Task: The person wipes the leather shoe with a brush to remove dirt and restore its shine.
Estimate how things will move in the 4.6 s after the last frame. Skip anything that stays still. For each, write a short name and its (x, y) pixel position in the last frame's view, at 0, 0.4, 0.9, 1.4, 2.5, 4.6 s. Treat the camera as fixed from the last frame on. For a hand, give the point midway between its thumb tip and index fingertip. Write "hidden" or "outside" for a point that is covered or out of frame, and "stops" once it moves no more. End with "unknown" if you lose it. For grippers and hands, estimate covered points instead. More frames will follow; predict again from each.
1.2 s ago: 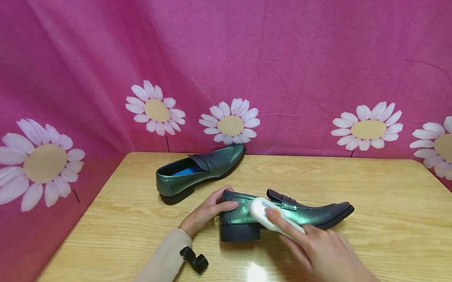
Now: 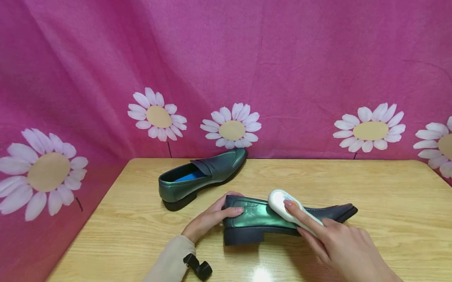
dark green leather loafer: (279, 221) (293, 216) (286, 217) (273, 223) (273, 218) (284, 228)
white shoe brush with orange button: (292, 210) (285, 218) (275, 234) (289, 215) (289, 211) hidden
left hand: (245, 199) (245, 200) (244, 195) (239, 192) (239, 193) (243, 205)
right hand: (291, 220) (289, 228) (282, 237) (293, 222) (290, 220) unknown

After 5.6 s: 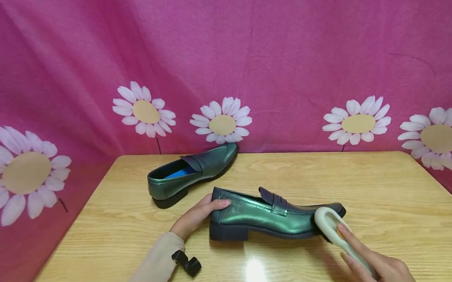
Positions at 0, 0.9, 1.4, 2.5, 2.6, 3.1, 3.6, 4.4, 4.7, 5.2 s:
dark green leather loafer: (275, 217) (275, 218) (276, 222) (278, 224) (277, 224) (277, 224) (278, 227) (279, 228) stops
white shoe brush with orange button: (340, 234) (361, 221) (356, 226) (366, 222) (364, 223) (357, 228) (369, 224) (367, 224) (370, 223) (364, 225)
left hand: (233, 197) (233, 198) (234, 203) (235, 205) (235, 204) (234, 205) (237, 207) stops
right hand: (340, 233) (360, 217) (354, 223) (366, 219) (364, 220) (355, 226) (370, 221) (369, 220) (367, 221) (361, 224)

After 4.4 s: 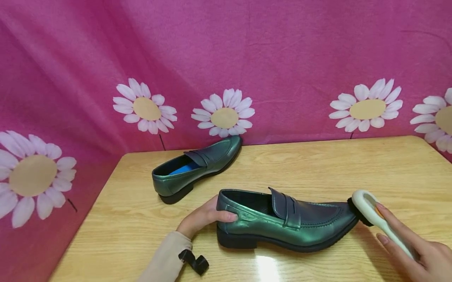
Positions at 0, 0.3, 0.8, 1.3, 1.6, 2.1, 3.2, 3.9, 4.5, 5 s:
white shoe brush with orange button: (377, 215) (380, 214) (374, 216) (365, 221) (372, 220) (359, 226) (356, 222) (343, 231) (367, 217) (364, 218)
right hand: (379, 211) (377, 212) (371, 215) (364, 221) (365, 221) (356, 229) (354, 228) (343, 234) (369, 218) unknown

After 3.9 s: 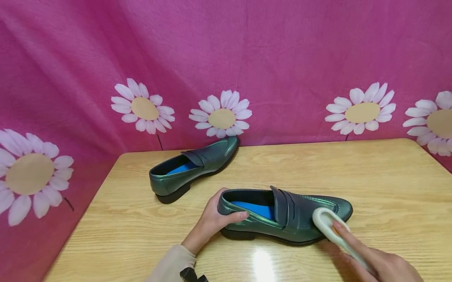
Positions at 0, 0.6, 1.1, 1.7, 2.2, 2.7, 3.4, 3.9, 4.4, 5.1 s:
white shoe brush with orange button: (337, 232) (360, 218) (358, 219) (354, 220) (329, 240) (364, 217) (353, 223) (350, 219) (347, 216) (360, 206)
right hand: (337, 235) (362, 219) unknown

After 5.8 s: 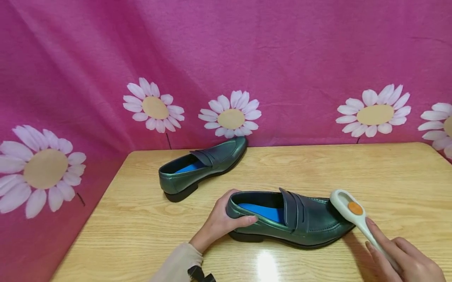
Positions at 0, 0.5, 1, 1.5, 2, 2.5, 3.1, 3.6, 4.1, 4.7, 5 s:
white shoe brush with orange button: (357, 214) (336, 221) (347, 206) (353, 204) (329, 207) (327, 210) (344, 219) (341, 221) (342, 227) (340, 218) (353, 208)
right hand: (361, 224) (341, 231) (349, 214) (357, 213) (335, 216) (336, 219) (355, 228) (354, 226) (358, 229) (350, 223) (361, 216)

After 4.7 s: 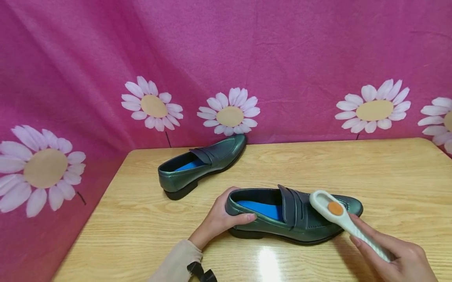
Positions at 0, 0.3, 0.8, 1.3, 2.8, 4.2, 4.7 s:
white shoe brush with orange button: (339, 215) (351, 204) (332, 206) (324, 201) (305, 189) (305, 223) (286, 197)
left hand: (252, 199) (252, 199) (256, 207) (255, 205) stops
right hand: (348, 219) (360, 213) (344, 213) (332, 207) (311, 200) (308, 231) (294, 208)

